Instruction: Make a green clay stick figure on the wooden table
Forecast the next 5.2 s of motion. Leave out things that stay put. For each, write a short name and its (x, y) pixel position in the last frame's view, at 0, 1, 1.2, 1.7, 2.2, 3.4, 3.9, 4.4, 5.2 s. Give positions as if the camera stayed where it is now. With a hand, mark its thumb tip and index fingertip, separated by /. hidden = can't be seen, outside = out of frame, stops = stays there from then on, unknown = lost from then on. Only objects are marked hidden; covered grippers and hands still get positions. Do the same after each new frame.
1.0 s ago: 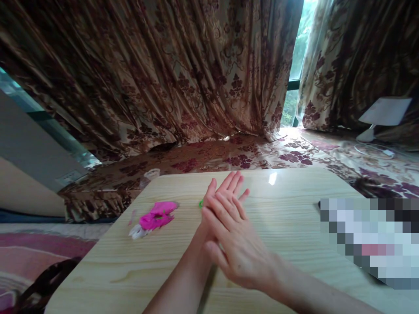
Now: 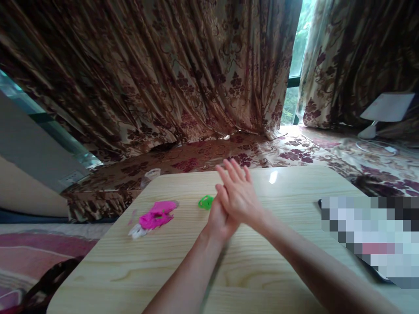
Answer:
green clay roll: hidden hidden hidden hidden (235, 187) hidden (236, 191) (226, 199) (254, 206)
left hand: (229, 185)/(238, 174) (223, 194)/(234, 176) (228, 186)/(253, 179) (218, 186)/(227, 172) (230, 183)/(251, 180) (223, 187)/(235, 176) (229, 185)/(255, 186) unknown
right hand: (218, 191)/(217, 171) (208, 227)/(208, 192) (226, 192)/(232, 169) (211, 214)/(214, 182) (233, 182)/(238, 163) (211, 221)/(213, 184) (222, 202)/(227, 173) (223, 206)/(225, 179) (257, 190)/(253, 187)

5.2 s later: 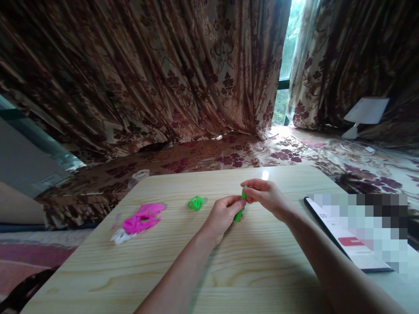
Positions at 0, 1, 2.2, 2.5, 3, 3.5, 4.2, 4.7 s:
green clay roll: (242, 206) (237, 202) (234, 203) (242, 210) (231, 199) (241, 201) (231, 208) (230, 208)
left hand: (246, 201)/(250, 204) (238, 195)/(247, 197) (237, 196)/(242, 197) (247, 201)/(253, 201) (233, 191)/(236, 193) (242, 199)/(244, 195) (237, 197)/(237, 185) (227, 188)/(234, 186)
right hand: (244, 189)/(241, 187) (245, 188)/(240, 179) (246, 186)/(241, 180) (244, 188)/(232, 180) (243, 195)/(236, 192) (241, 186)/(236, 176) (236, 194)/(229, 178) (233, 195)/(227, 179)

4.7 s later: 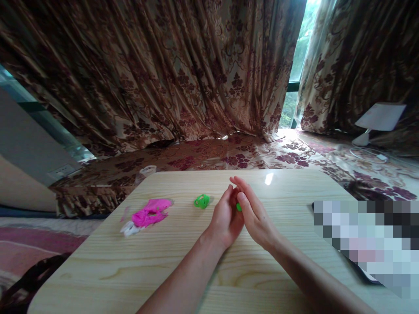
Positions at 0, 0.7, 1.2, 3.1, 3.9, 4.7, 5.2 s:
green clay roll: (239, 208) (242, 193) (241, 191) hidden (247, 205) (247, 200) (248, 197)
left hand: (235, 187)/(243, 186) (238, 188)/(245, 187) (235, 188)/(238, 189) (231, 183)/(253, 182) (249, 198)/(260, 199) unknown
right hand: (242, 195)/(236, 178) (247, 195)/(242, 190) (246, 197)/(244, 191) (231, 205)/(228, 180) (264, 180)/(243, 184) (225, 212)/(225, 182) (233, 201)/(237, 174)

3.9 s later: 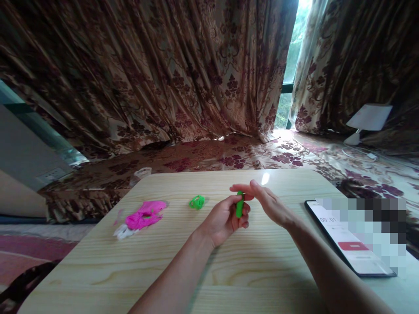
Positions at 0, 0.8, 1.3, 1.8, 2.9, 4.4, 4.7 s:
green clay roll: (240, 205) (240, 200) (240, 196) (230, 200) (238, 203) (240, 196) (239, 198)
right hand: (256, 180)/(237, 184) (218, 212)/(218, 182) (226, 201)/(230, 175) (227, 200)/(227, 176) (256, 180)/(236, 185) (246, 187)/(240, 182) (255, 179)/(242, 175)

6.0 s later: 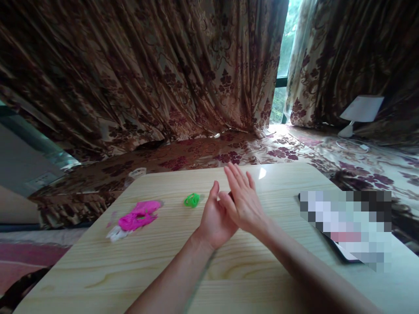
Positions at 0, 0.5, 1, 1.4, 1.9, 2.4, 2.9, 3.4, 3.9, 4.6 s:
green clay roll: hidden hidden hidden (243, 199) (227, 222) stops
green clay lump: (192, 201) (192, 201) (192, 201) (192, 201) (192, 201) (192, 201) (192, 201) (192, 201) (224, 188) (226, 195)
right hand: (218, 200)/(220, 173) (222, 200)/(225, 172) (219, 205)/(219, 176) (249, 175)/(237, 175) (234, 211)/(228, 207) (231, 208)/(226, 207) (232, 206)/(226, 205) (232, 199)/(228, 200) (227, 200)/(229, 176) (227, 201)/(222, 193)

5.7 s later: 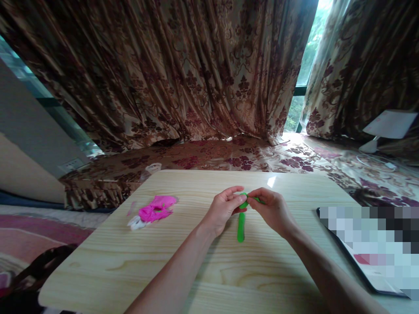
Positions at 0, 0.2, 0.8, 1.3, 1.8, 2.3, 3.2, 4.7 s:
green clay lump: (244, 201) (241, 200) (243, 200) (212, 188) stops
small green clay piece: hidden (251, 196) (260, 208) (273, 201) (257, 193) (251, 195) stops
left hand: (246, 198)/(246, 191) (242, 194)/(243, 193) (243, 195)/(243, 192) (217, 189)/(217, 184) (258, 195)/(263, 197) (249, 193)/(249, 193) (251, 192)/(258, 194) (247, 190)/(252, 191)
right hand: (248, 199)/(248, 199) (255, 193)/(253, 195) (253, 196)/(251, 198) (265, 186)/(263, 190) (261, 188)/(264, 179) (252, 198)/(250, 191) (253, 198)/(247, 189) (256, 195)/(249, 191)

